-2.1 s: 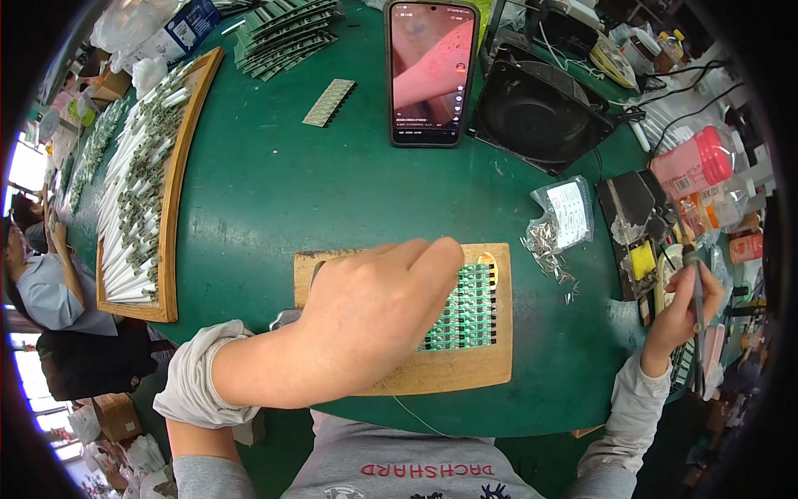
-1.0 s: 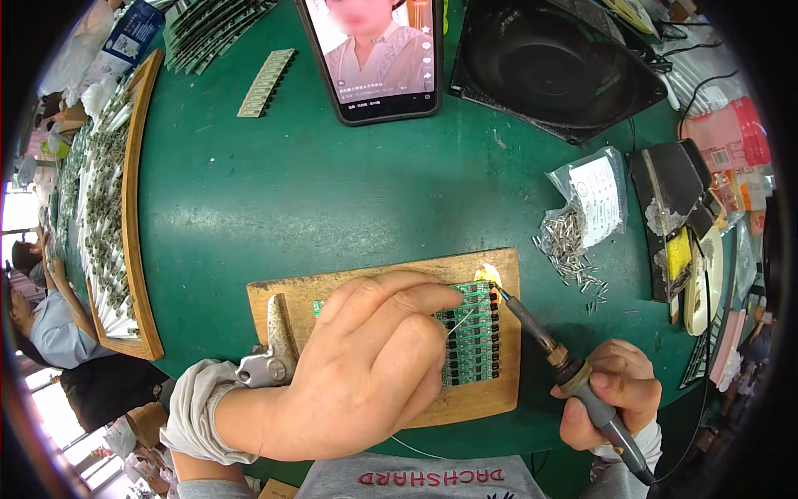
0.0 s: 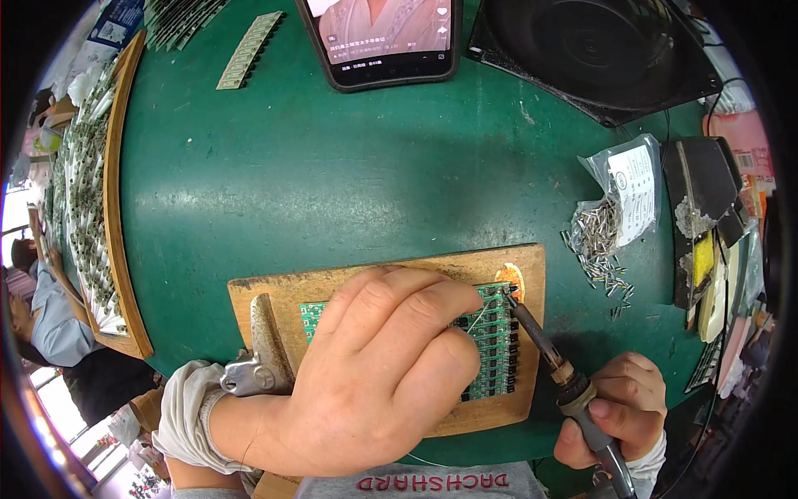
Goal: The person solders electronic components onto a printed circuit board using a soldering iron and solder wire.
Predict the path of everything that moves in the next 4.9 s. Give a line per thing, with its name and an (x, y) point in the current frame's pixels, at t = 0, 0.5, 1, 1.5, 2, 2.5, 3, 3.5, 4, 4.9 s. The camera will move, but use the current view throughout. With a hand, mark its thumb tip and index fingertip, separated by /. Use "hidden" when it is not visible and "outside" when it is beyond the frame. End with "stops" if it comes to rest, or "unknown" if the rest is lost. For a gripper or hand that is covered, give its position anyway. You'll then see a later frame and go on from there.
soldering iron with grey handle: (575, 394) (579, 404) (575, 403) (571, 404) (580, 410) (573, 414) (580, 420) (571, 418) (570, 422) (573, 432)
thin solder wire: (474, 324) (477, 330) (477, 329) (478, 333) (481, 338) (482, 339) (483, 349) (480, 345) (478, 346) (486, 353)
left hand: (433, 347)/(438, 350) (432, 354)/(437, 356) (433, 352)/(439, 355) (433, 355)/(442, 355) (435, 359)/(440, 358) (434, 359)/(438, 360) (436, 367)/(441, 372) (434, 364)/(438, 372) (436, 368)/(437, 373) (439, 371)/(440, 377)
right hand: (553, 426)/(602, 404) (558, 435)/(605, 414) (553, 436)/(602, 415) (554, 432)/(597, 417) (556, 442)/(607, 422) (554, 442)/(601, 426) (554, 454)/(608, 435) (548, 451)/(596, 432) (561, 459)/(600, 437) (566, 466)/(603, 444)

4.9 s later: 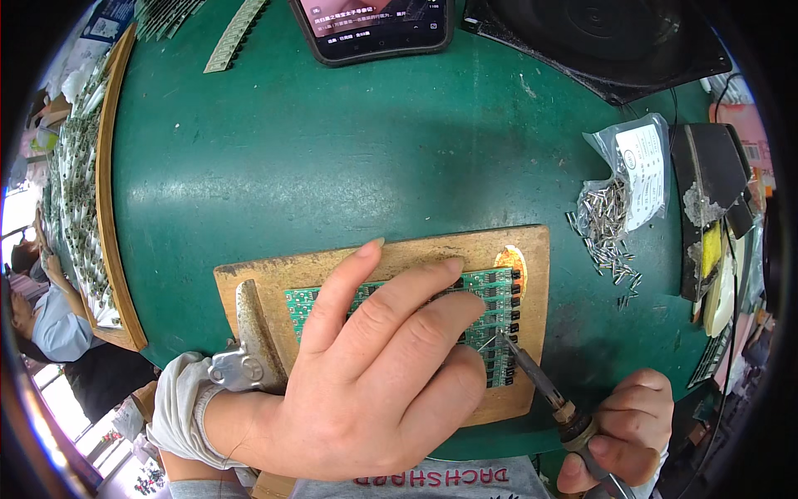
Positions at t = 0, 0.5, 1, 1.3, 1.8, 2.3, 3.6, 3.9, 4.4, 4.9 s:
soldering iron with grey handle: (576, 430) (582, 431) (585, 440) (574, 432) (578, 440) (573, 440) (592, 413) (539, 413) (601, 423) (582, 440)
thin solder wire: (485, 344) (488, 359) (492, 361) (487, 353) (487, 357) (489, 359) hidden (512, 452) (521, 425) (471, 400)
left hand: (435, 363)/(436, 370) (455, 373)/(449, 382) (451, 376)/(449, 385) (443, 367)/(444, 380) (441, 373)/(442, 380) (442, 379)/(451, 374) (472, 405)/(481, 405) (510, 485)/(512, 480) (447, 444)/(466, 446) (435, 415)/(431, 422)
right hand: (568, 466)/(607, 444) (563, 472)/(604, 450) (556, 481)/(611, 455) (549, 475)/(600, 449) (582, 466)/(607, 453) (567, 470)/(605, 454) (554, 465)/(619, 434) (506, 455)/(552, 431) (578, 454)/(630, 432) (561, 476)/(605, 460)

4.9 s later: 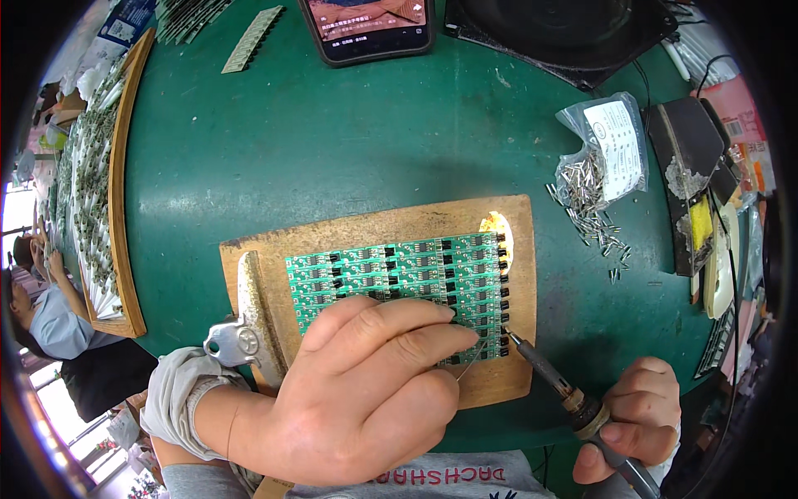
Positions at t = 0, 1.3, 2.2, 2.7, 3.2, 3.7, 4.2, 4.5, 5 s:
soldering iron with grey handle: (587, 415) (576, 427) (578, 431) (575, 436) (586, 438) (599, 401) (565, 351) (557, 353) (552, 358)
thin solder wire: (465, 371) (467, 374) (469, 378) (469, 376) (467, 380) (393, 441) (390, 426) (421, 272) (425, 270)
left hand: (429, 390)/(425, 392) (433, 395)/(418, 401) (436, 398)/(421, 404) (430, 404)/(422, 402) (433, 408)/(422, 407) (377, 330)/(382, 334) (374, 295)/(384, 295) stops
right hand: (569, 457)/(614, 434) (564, 462)/(597, 443) (579, 462)/(608, 442) (569, 469)/(600, 454) (585, 479)/(616, 449) (574, 455)/(633, 410) (539, 400)/(588, 360) (537, 410)/(590, 366) (531, 412)/(584, 366)

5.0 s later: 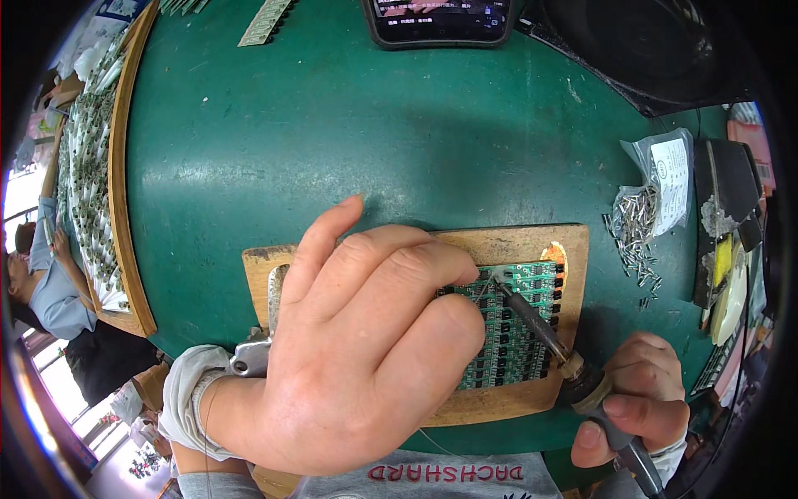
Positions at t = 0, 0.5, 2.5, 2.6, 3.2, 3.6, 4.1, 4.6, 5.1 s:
soldering iron with grey handle: (587, 389) (594, 396) (588, 406) (587, 406) (594, 416) (586, 414) (588, 421) stops
thin solder wire: (481, 297) (481, 305) (486, 314) (486, 315) (484, 317) (487, 321) (484, 326) hidden hidden
left hand: (421, 318)/(437, 331) (420, 325)/(432, 339) (432, 341)/(441, 341) (432, 342)/(441, 340) (434, 346)/(439, 344) (434, 354)/(443, 346) (430, 358)/(439, 350) (434, 364)/(446, 363) unknown
right hand: (560, 434)/(616, 403) (563, 445)/(626, 411) (557, 456)/(619, 422) (556, 455)/(618, 422) (561, 462)/(625, 429) (558, 462)/(618, 430) (562, 467)/(620, 437) (559, 472)/(621, 439) (557, 475)/(611, 444)

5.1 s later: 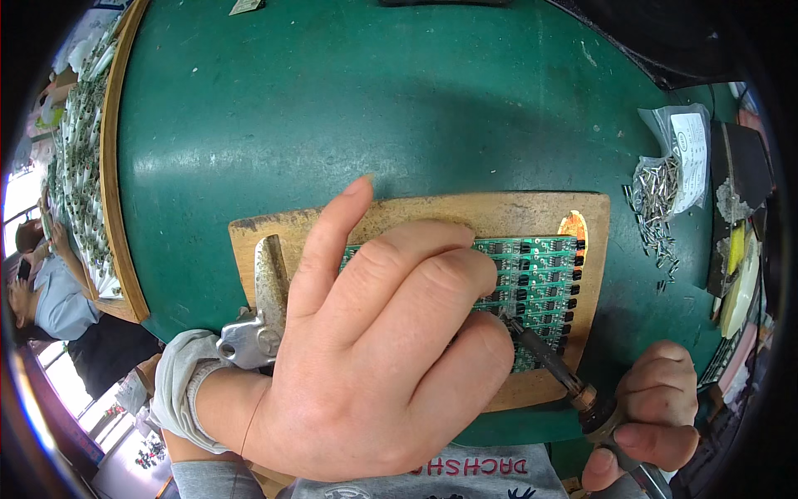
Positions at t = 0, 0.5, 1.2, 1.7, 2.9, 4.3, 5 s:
soldering iron with grey handle: (602, 420) (605, 429) (598, 434) (597, 433) (698, 393) (582, 411) (642, 381)
right hand: (568, 471)/(627, 440) (586, 483)/(640, 441) (578, 483)/(628, 450) (594, 495)/(628, 444) (670, 450)/(714, 415) (546, 438)/(613, 422) (591, 400)/(656, 407)

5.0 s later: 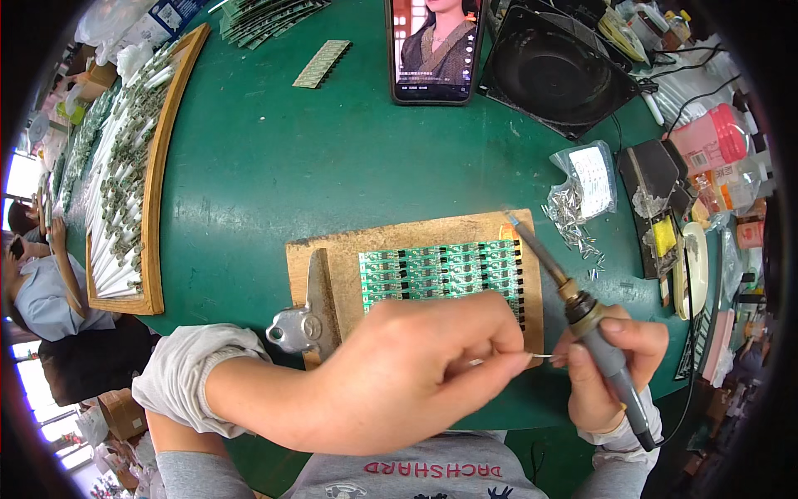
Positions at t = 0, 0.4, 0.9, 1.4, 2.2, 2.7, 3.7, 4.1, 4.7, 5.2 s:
soldering iron with grey handle: (586, 318) (588, 352) (556, 388) (551, 388) (555, 392) (561, 412) (563, 411) (556, 399) (568, 358) (534, 325)
thin solder wire: (539, 356) (457, 328) (446, 344) (451, 343) (453, 353) (458, 355) (460, 359) (455, 354) (405, 281) hidden
left hand: (505, 370)/(497, 364) (427, 340)/(431, 329) (427, 359)/(416, 356) (425, 361)/(410, 357) (421, 369)/(406, 367) (427, 372)/(410, 370) (432, 376)/(414, 370) (432, 371)/(418, 365) (375, 292)/(374, 291) (373, 284)/(381, 280)
right hand: (554, 353)/(602, 325) (566, 383)/(602, 361) (548, 423)/(585, 396) (537, 421)/(574, 394) (563, 413)/(586, 399) (554, 432)/(577, 419) (561, 430)/(591, 419) (566, 421)/(592, 410) (540, 409)/(594, 367) (522, 365)/(559, 326)

